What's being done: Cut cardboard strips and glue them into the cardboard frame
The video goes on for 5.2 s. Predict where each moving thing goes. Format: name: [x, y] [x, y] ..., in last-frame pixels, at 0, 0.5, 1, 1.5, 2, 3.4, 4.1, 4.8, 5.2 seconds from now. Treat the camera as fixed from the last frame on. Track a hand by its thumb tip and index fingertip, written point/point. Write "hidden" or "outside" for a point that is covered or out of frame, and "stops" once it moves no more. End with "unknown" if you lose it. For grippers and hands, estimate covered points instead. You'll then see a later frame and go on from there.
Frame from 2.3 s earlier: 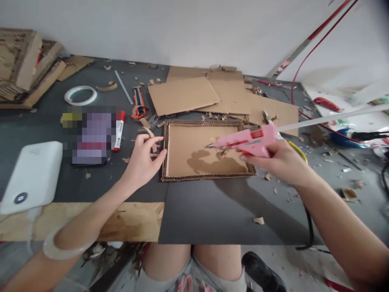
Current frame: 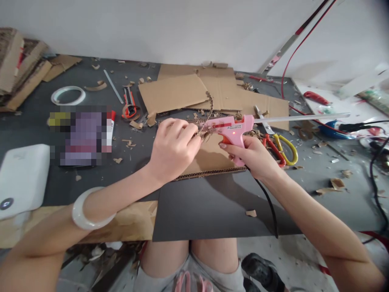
pink hot glue gun: [232, 131] [235, 133] [229, 144] [207, 170] [200, 165] [207, 161] [214, 161] [225, 158] [232, 155]
rectangular cardboard frame: [205, 151] [205, 151] [200, 142] [201, 132] stops
thin curled cardboard strip: [208, 109] [160, 115] stops
left hand: [203, 138]/[198, 149] [151, 106]/[147, 110] [170, 134]/[158, 112] [163, 136]/[161, 121] [166, 139]/[159, 122] [169, 134]/[161, 122] stops
right hand: [219, 145]/[230, 151] [224, 145]/[235, 149] [218, 158]/[237, 165] [202, 179]/[208, 180] [203, 173]/[209, 173] [210, 168]/[219, 169] [216, 167]/[226, 169] [226, 165]/[238, 167] [235, 163]/[243, 164]

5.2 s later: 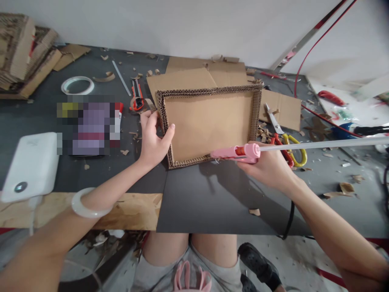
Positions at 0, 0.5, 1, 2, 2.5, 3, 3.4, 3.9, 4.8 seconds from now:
pink hot glue gun: [239, 152] [242, 159] [371, 148] [344, 157] stops
rectangular cardboard frame: [209, 126] [208, 127] [206, 130] [215, 144] stops
left hand: [176, 126]/[168, 115] [176, 126]/[168, 116] [172, 126]/[169, 120] [190, 159]/[202, 171] [185, 162]/[190, 169] [181, 163]/[185, 169] [177, 164]/[180, 172] [177, 165]/[181, 175] [178, 167]/[180, 176]
right hand: [242, 161]/[251, 162] [248, 160]/[256, 167] [338, 151]/[345, 160] [215, 158]/[208, 160] [214, 160]/[205, 163] [210, 163]/[204, 168] [210, 165]/[202, 170] stops

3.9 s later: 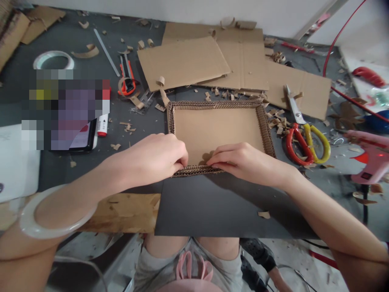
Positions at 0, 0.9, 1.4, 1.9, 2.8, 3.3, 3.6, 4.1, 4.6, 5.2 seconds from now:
right hand: [214, 163]/[206, 168] [218, 164]/[205, 171] [214, 175]/[201, 170] [212, 173]/[202, 174] [218, 169]/[207, 172] [218, 167]/[214, 173] [225, 161]/[220, 166] [222, 161]/[218, 170] [224, 161]/[218, 170] [221, 162]/[221, 172]

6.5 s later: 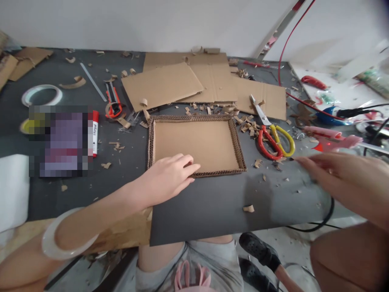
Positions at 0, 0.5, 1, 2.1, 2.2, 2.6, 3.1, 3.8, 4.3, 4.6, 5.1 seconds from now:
pink hot glue gun: [331, 140] hidden hidden [222, 153] [225, 153] [230, 153] [238, 157] [245, 157] [246, 157] [246, 156] [251, 157]
left hand: [192, 178]/[197, 170] [192, 177]/[198, 167] [188, 178]/[196, 168] [186, 176]/[196, 167] [186, 176]/[196, 167] [187, 176]/[196, 167] [191, 177]/[198, 168] [195, 175]/[206, 167] [198, 174]/[204, 172] stops

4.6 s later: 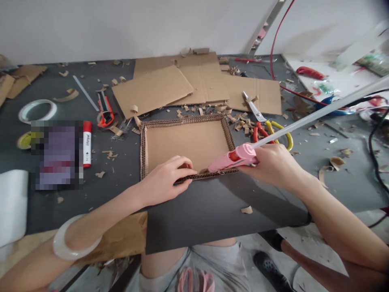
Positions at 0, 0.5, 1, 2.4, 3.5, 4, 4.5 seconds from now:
pink hot glue gun: [235, 158] [241, 159] [288, 134] [340, 127] [330, 138] stops
left hand: [191, 178]/[198, 176] [192, 180]/[196, 177] [190, 180]/[194, 180] [184, 185]/[193, 183] unknown
right hand: [240, 162]/[252, 165] [247, 160]/[258, 164] [274, 143]/[289, 144] [282, 135]/[297, 131] [260, 140]/[247, 136] [281, 139]/[281, 144] unknown

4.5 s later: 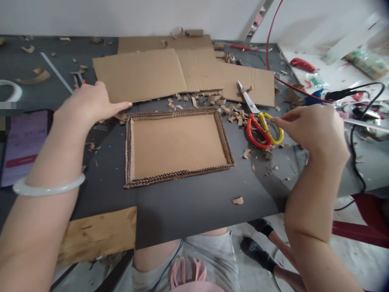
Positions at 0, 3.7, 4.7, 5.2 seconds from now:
red and yellow scissors: [257, 114] [301, 82] [290, 86] [284, 90]
flat cardboard sheet: [140, 76] [171, 91] [146, 71] [145, 70]
left hand: [137, 100]/[102, 92] [120, 77]/[116, 81] [116, 76]/[89, 77] [184, 95]/[181, 79]

